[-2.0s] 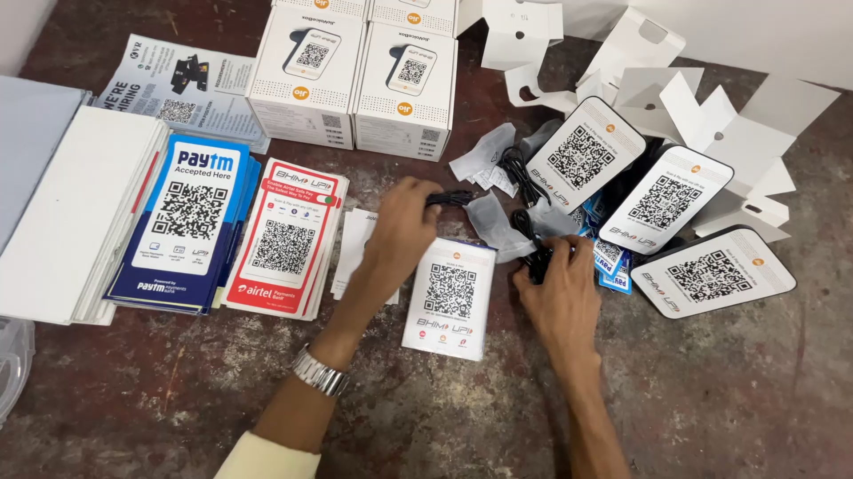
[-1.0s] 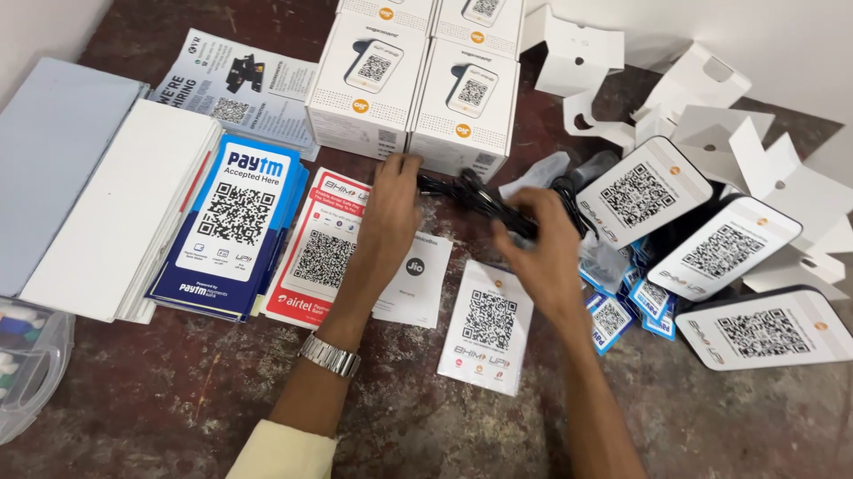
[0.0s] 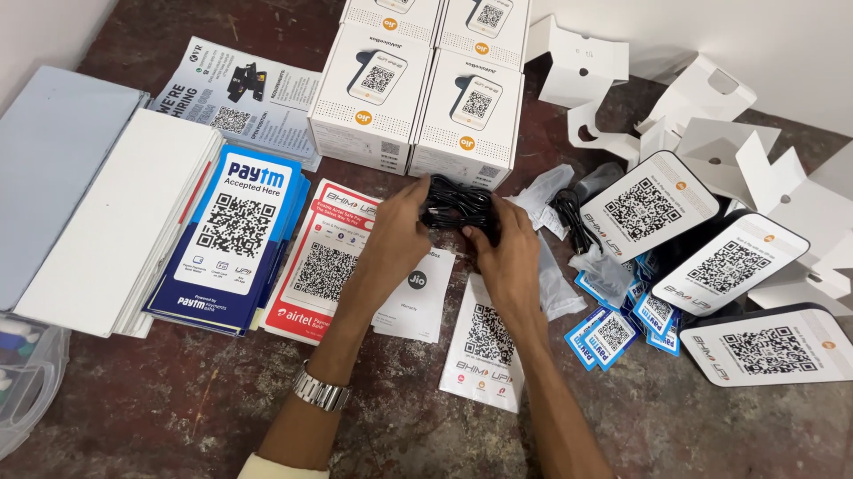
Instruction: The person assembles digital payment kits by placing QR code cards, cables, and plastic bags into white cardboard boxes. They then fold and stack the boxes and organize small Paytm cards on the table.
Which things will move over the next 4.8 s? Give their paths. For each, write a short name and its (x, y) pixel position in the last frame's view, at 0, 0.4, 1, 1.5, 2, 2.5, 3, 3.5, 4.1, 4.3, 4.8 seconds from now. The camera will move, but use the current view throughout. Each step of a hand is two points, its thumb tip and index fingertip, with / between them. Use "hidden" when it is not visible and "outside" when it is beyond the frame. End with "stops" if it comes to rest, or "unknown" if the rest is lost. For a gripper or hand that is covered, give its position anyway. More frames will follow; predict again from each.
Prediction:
coiled black cable: (461, 214) (462, 217) (455, 211) (455, 210) (456, 237) (456, 237) (450, 229) (442, 217) stops
coiled black cable: (570, 217) (570, 217) (570, 217) (570, 217) (570, 221) (535, 222) (450, 211) (443, 203) stops
translucent plastic bag: (541, 190) (541, 190) (541, 190) (541, 190) (541, 190) (541, 190) (541, 190) (541, 190) (556, 189) (533, 211) (466, 251)
left hand: (417, 227)/(429, 171) (426, 225)/(426, 170) (418, 220)/(421, 177) (415, 225)/(421, 176) (415, 241)/(426, 189) (421, 240)/(420, 184) (420, 230)/(414, 182) (484, 230)/(486, 192) (530, 210)/(543, 190) (548, 210)/(546, 187) (434, 233)/(434, 200)
right hand: (467, 231)/(497, 194) (458, 232)/(491, 191) (468, 225)/(484, 195) (474, 228)/(488, 190) (573, 241)/(588, 222) (534, 233)/(541, 208) (461, 242)/(478, 197) (529, 278)/(561, 238) (541, 279)/(571, 248) (538, 277)/(572, 244) (481, 282)/(492, 232)

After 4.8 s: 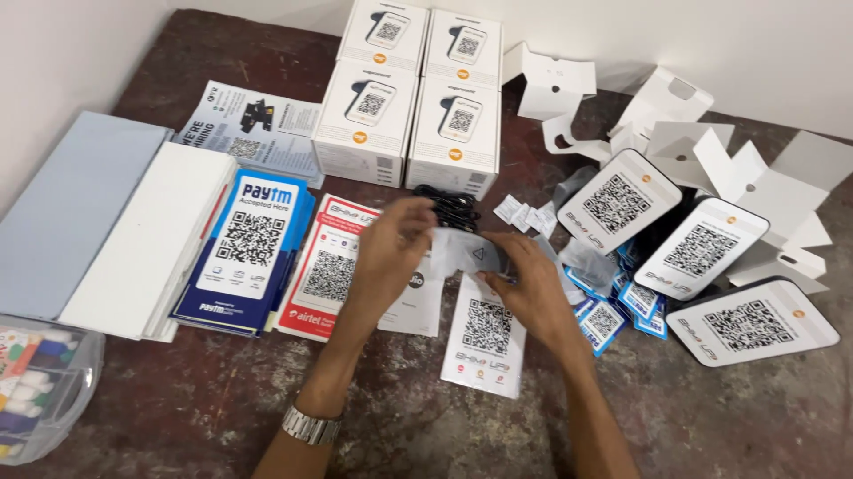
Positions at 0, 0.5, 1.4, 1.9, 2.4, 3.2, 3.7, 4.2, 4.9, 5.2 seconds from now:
white QR code soundbox: (617, 202) (617, 202) (617, 203) (612, 213) (459, 95) outside stops
white QR code soundbox: (701, 250) (701, 250) (701, 250) (701, 250) (701, 250) (701, 250) (701, 250) (701, 250) (672, 241) (633, 213)
left hand: (431, 235)/(430, 205) (344, 155)/(322, 103) (599, 200)/(601, 160) (587, 197)/(585, 164) (393, 85)/(399, 50) (357, 32)/outside (355, 36)/(343, 4) (496, 155)/(529, 102) (668, 230)/(658, 213) (623, 201)/(611, 185)
right hand: (477, 278)/(484, 231) (467, 172)/(473, 138) (618, 255)/(649, 235) (611, 246)/(636, 231) (465, 131)/(489, 113) (393, 30)/(411, 5) (396, 26)/(415, 5) (529, 151)/(534, 136) (681, 282)/(698, 271) (635, 257)/(660, 241)

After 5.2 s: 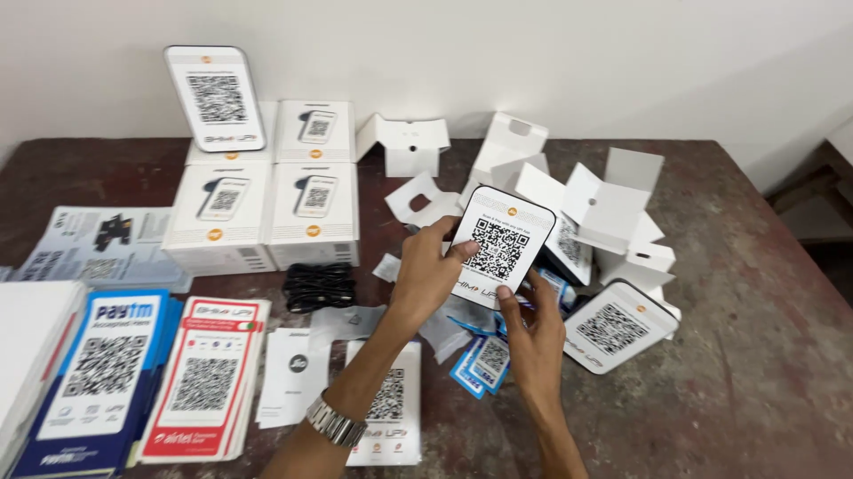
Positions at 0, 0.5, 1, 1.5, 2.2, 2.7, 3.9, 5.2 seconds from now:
white QR code soundbox: (497, 249) (360, 191) (315, 104) (314, 91) (313, 98) (301, 95) stops
white QR code soundbox: (570, 247) (570, 247) (570, 247) (570, 247) (570, 247) (570, 247) (568, 228) (301, 213)
white QR code soundbox: (616, 329) (616, 329) (616, 329) (616, 329) (616, 329) (616, 329) (601, 318) (607, 320)
left hand: (475, 243)/(465, 230) (314, 194)/(314, 163) (206, 130)/(168, 97) (212, 128)/(191, 87) (209, 134)/(164, 95) (461, 254)/(462, 226) (572, 251)/(547, 196) (268, 219)/(258, 190)
right hand: (502, 291)/(524, 269) (367, 226)/(382, 199) (328, 130)/(340, 113) (318, 127)/(338, 107) (329, 133)/(354, 108) (489, 275)/(496, 248) (602, 332)/(622, 318) (321, 236)/(339, 218)

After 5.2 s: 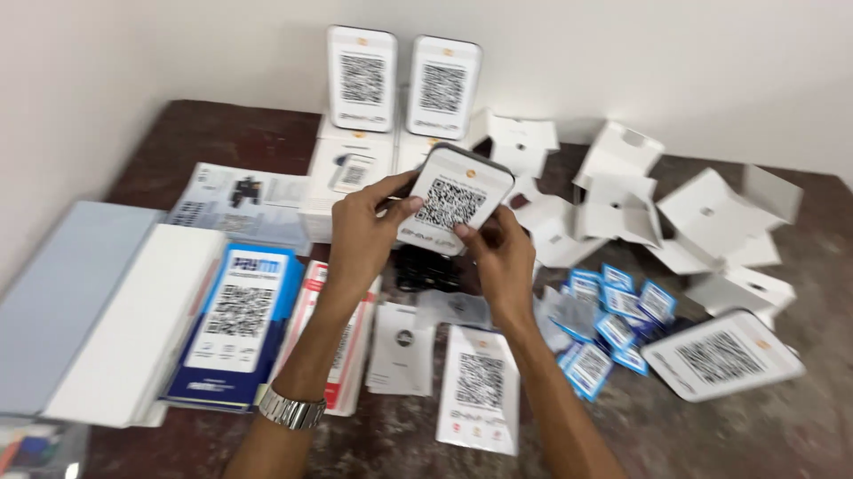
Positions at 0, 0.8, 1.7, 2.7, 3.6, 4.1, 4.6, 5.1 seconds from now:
white QR code soundbox: (453, 202) (353, 140) (343, 140) stops
white QR code soundbox: (720, 355) (720, 355) (720, 355) (677, 312) (441, 147) (437, 144) (442, 149) (442, 149)
left hand: (421, 203)/(413, 175) (328, 181)/(318, 150) (428, 262)/(448, 199) (623, 307)/(637, 277) (402, 185)/(400, 165) (403, 184)/(393, 160) (437, 295)/(462, 250) (534, 343)/(547, 307)
right hand: (461, 226)/(475, 211) (366, 186)/(382, 156) (502, 268)/(486, 239) (660, 348)/(680, 330) (448, 184)/(467, 164) (438, 189)/(466, 158) (525, 286)/(529, 266) (566, 327)/(584, 295)

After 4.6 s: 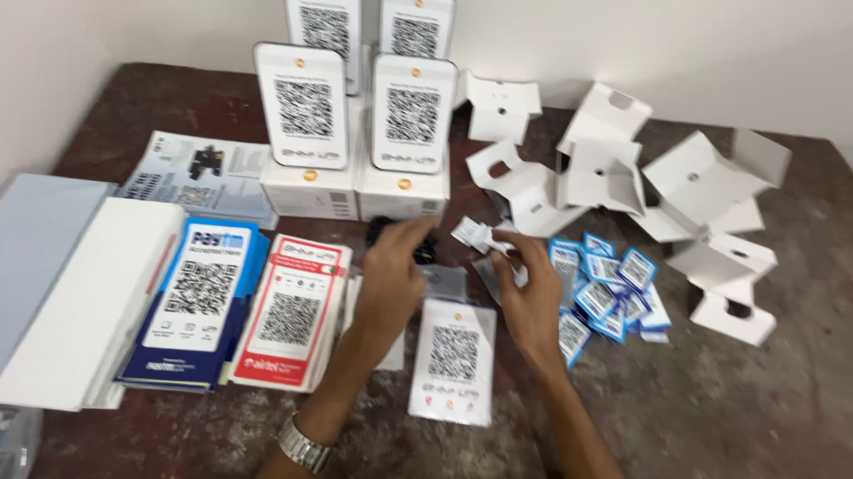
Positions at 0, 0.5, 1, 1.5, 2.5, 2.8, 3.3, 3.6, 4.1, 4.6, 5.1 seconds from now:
translucent plastic bag: (562, 273) (535, 278) (466, 292) (470, 286) (427, 272) (426, 273) (435, 273) (435, 274) (441, 277) (422, 281) (422, 281)
translucent plastic bag: (489, 275) (489, 275) (489, 275) (489, 275) hidden hidden hidden hidden (506, 291) (524, 290) (501, 306)
left hand: (406, 269)/(431, 221) (507, 314)/(521, 278) (465, 281)/(455, 267) (465, 271)/(460, 247) (398, 269)/(406, 256) (389, 276)/(398, 258) (419, 288)/(419, 264) (389, 278)/(407, 249) (437, 269)/(426, 253) (489, 304)/(474, 282) (494, 307)/(484, 298)
right hand: (497, 257)/(502, 236) (540, 297)/(559, 265) (469, 329)/(504, 272) (473, 326)/(494, 283) (442, 299)/(451, 253) (441, 301)/(448, 255) (441, 299)/(448, 252) (439, 298)/(449, 252) (509, 266)/(522, 236) (513, 282)/(531, 253) (534, 294)/(511, 294)

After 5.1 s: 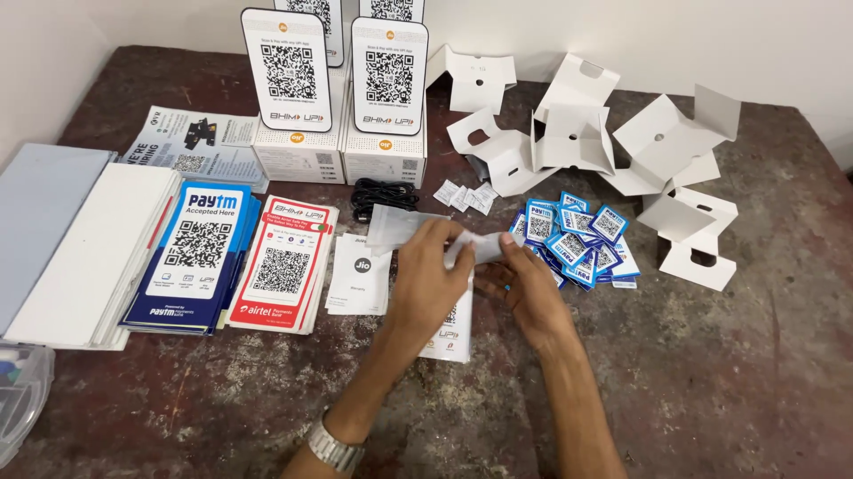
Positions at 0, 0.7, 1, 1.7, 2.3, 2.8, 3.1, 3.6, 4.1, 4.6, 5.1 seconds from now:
translucent plastic bag: (477, 247) (463, 242) (460, 245) (418, 254) (413, 224) (415, 227) (422, 230) (401, 224) stops
translucent plastic bag: (477, 168) (477, 168) (477, 168) (477, 168) (477, 168) (477, 168) (477, 168) (477, 168) (501, 151) (491, 151) (454, 232)
folded white cardboard insert: (500, 153) (500, 153) (500, 153) (500, 153) (500, 153) (500, 153) (500, 153) (500, 153) (528, 142) (517, 150) (505, 155)
left hand: (469, 245)/(460, 238) (473, 218)/(452, 214) (466, 226)/(447, 222) (393, 239)/(379, 224) (379, 211)/(367, 205) (387, 206)/(380, 182) (413, 232)/(416, 206) (459, 206)/(461, 184) (490, 174)/(486, 155) (491, 172)/(479, 149) (458, 257)/(457, 224)
right hand: (509, 239)/(490, 244) (455, 276)/(480, 241) (443, 283)/(478, 232) (440, 281)/(451, 240) (430, 244)/(438, 206) (428, 242)/(437, 198) (432, 239)/(434, 209) (522, 196)/(515, 174) (564, 186)/(557, 170) (543, 200)/(541, 173) (488, 241)/(466, 236)

